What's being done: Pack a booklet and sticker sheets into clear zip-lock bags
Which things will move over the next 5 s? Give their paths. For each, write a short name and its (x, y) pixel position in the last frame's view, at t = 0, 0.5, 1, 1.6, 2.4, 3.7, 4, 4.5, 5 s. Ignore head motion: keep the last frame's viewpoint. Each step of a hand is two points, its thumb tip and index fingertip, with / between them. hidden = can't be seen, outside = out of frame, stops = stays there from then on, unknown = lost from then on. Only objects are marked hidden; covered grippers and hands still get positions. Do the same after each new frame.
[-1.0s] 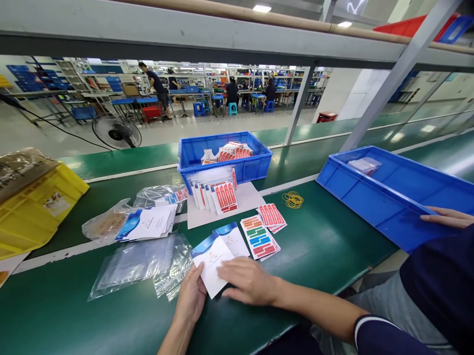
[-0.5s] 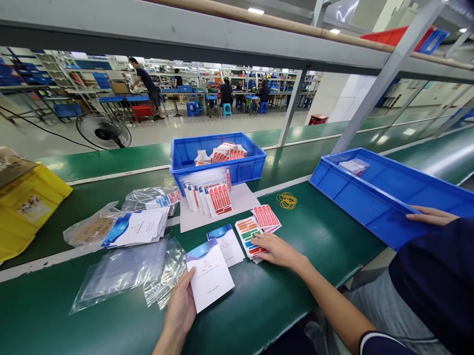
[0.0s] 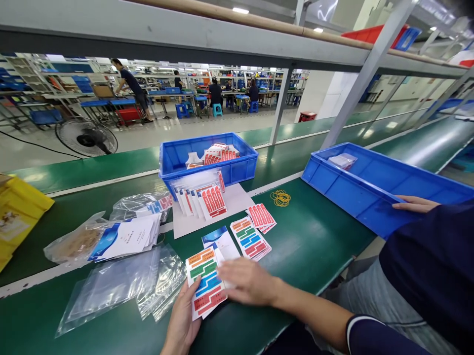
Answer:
white and blue booklet: (213, 289) (225, 282) (225, 286) (231, 299) (211, 297) (202, 288) (198, 289) (204, 285) (214, 244)
multicolored sticker sheet: (205, 281) (207, 282) (205, 288) (212, 261) hidden hidden hidden hidden (241, 265)
red sticker sheet: (259, 216) (258, 214) (260, 216) (213, 292) (207, 305) (221, 300) (222, 302) (222, 292) (220, 256)
clear zip-lock bag: (161, 283) (161, 283) (161, 283) (161, 283) (161, 283) (187, 271) (193, 267) (180, 301) (169, 279)
left hand: (204, 277)/(201, 266) (205, 277)/(199, 268) (205, 277)/(200, 270) (217, 289)/(212, 271) (180, 310)/(175, 299) (216, 291)/(216, 295) (213, 292)/(213, 303) (214, 299)/(213, 309) (179, 291)/(177, 303)
right hand: (225, 293)/(217, 275) (257, 221)/(256, 202) (264, 201)/(264, 203) (222, 270)/(220, 264) (221, 296)/(219, 296) (221, 287)/(216, 294) (220, 291)/(218, 300) (223, 283)/(222, 292) (234, 258)/(229, 257)

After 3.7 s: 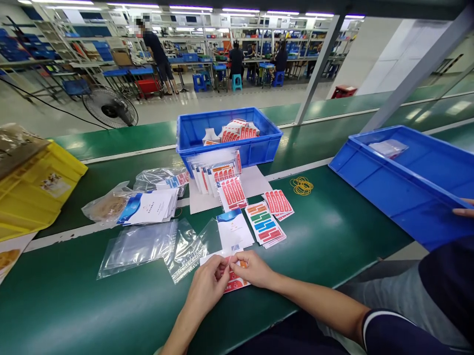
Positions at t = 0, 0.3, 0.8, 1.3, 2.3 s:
white and blue booklet: (215, 262) (212, 263) (217, 260) (229, 225) (245, 271)
red sticker sheet: (234, 279) (235, 281) (235, 272) (236, 239) (247, 273)
clear zip-lock bag: (203, 248) (208, 245) (195, 274) (186, 253) (194, 283)
left hand: (228, 268)/(228, 271) (226, 268)/(225, 277) (226, 274)/(225, 283) (194, 262)/(193, 272) (226, 267)/(227, 275)
right hand: (233, 265)/(228, 270) (232, 268)/(229, 276) (235, 262)/(234, 269) (249, 241)/(243, 238) (257, 264)/(251, 265)

